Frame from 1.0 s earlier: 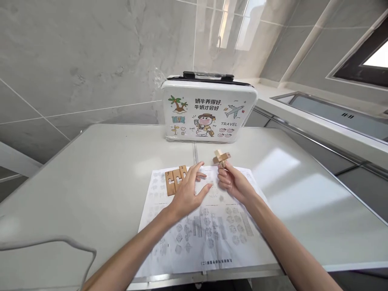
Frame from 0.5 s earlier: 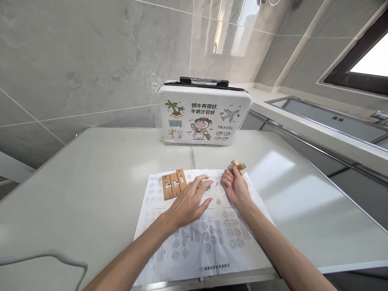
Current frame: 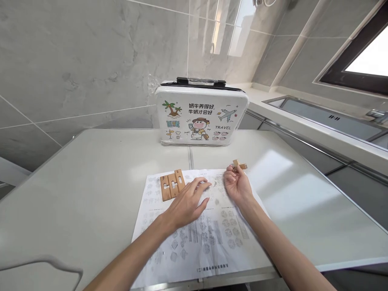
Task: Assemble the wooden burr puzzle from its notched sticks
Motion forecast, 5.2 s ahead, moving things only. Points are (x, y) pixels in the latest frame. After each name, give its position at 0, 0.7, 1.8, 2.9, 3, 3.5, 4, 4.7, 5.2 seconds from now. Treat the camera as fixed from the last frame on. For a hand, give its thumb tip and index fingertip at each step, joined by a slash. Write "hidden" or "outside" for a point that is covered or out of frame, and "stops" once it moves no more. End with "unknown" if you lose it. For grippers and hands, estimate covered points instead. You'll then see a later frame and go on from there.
flat wooden stick with C-shaped notch: (165, 188) (165, 188) (168, 188) (165, 190) (163, 190) (164, 177) (174, 178) (182, 181) (183, 182)
flat wooden stick with C-shaped notch: (173, 185) (173, 185) (174, 183) (173, 177) stops
flat wooden stick with closed slot: (180, 180) (180, 180) (184, 177) (183, 184) (183, 184) (190, 189) (190, 184) (197, 170) (198, 171)
left hand: (207, 199)/(214, 186) (207, 198)/(214, 187) (184, 194)/(179, 167) (168, 206)/(168, 178) (168, 204)/(168, 178) (171, 187)/(165, 167) (165, 167)/(171, 175) (182, 180)/(180, 188) (183, 182)/(180, 190)
right hand: (235, 165)/(236, 167) (237, 161)/(238, 168) (200, 177)/(203, 183) (191, 202)/(185, 186) (190, 203)/(184, 188) (191, 203)/(192, 197) (195, 189)/(195, 193) (200, 181)/(191, 170) (201, 186)/(194, 166)

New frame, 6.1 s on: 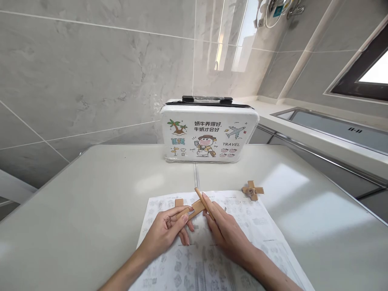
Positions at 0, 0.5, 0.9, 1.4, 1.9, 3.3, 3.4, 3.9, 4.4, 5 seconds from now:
flat wooden stick with C-shaped notch: (190, 212) (190, 212) (191, 212) (191, 215) (195, 214) (181, 196) (183, 196) (187, 199) (186, 202) (197, 231)
flat wooden stick with C-shaped notch: (179, 204) (179, 204) (179, 204) (179, 204) (179, 204) (179, 204) (181, 224) (190, 230) (204, 223) (211, 220)
flat wooden stick with closed slot: (205, 205) (204, 204) (205, 205) (206, 207) (197, 209) (183, 193) (184, 194) (188, 198) (189, 203) (195, 238)
left hand: (190, 214)/(196, 209) (191, 214)/(195, 209) (191, 215)/(196, 210) (192, 217)/(197, 211) (193, 216)/(200, 213) (182, 203)/(184, 199) (184, 204)/(186, 201) (186, 206)/(189, 202) (182, 202)/(184, 210) (192, 218)/(188, 232)
right hand: (209, 216)/(200, 194) (209, 216)/(202, 193) (210, 217)/(205, 192) (210, 219)/(202, 195) (206, 223)/(198, 198) (204, 222)/(199, 198) (201, 225)/(196, 201) (197, 233)/(194, 227) (209, 211)/(207, 218) (215, 205)/(210, 210)

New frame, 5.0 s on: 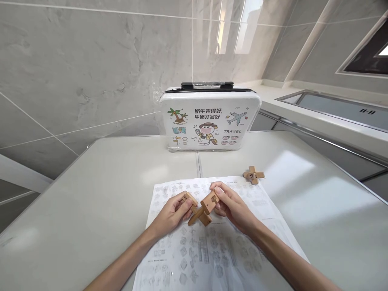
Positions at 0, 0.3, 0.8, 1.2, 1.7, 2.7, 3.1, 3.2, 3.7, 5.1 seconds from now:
flat wooden stick with C-shaped notch: (198, 210) (198, 211) (196, 209) (196, 205) (198, 207) (201, 209) (201, 206) (200, 206) (206, 188) (233, 171)
flat wooden stick with C-shaped notch: (211, 200) (211, 204) (210, 209) (205, 211) (201, 216) (198, 212) (198, 208) (197, 207) (204, 187) (233, 171)
flat wooden stick with closed slot: (196, 216) (196, 218) (196, 220) (194, 220) (204, 212) (202, 208) (202, 204) (203, 204) (208, 185) (234, 170)
left hand: (193, 199)/(190, 212) (195, 200)/(190, 213) (195, 202)/(194, 213) (197, 202)/(196, 208) (197, 202)/(199, 205) (204, 219)/(199, 190) (202, 214)/(197, 189) (201, 212)/(197, 190) (197, 203)/(192, 183) (197, 204)/(197, 189)
right hand: (215, 187)/(210, 192) (213, 191)/(210, 198) (211, 193)/(210, 199) (206, 198)/(204, 204) (202, 203)/(201, 207) (203, 203)/(201, 204) (205, 201)/(202, 202) (204, 202)/(201, 203) (213, 189)/(211, 188) (230, 179)/(233, 171)

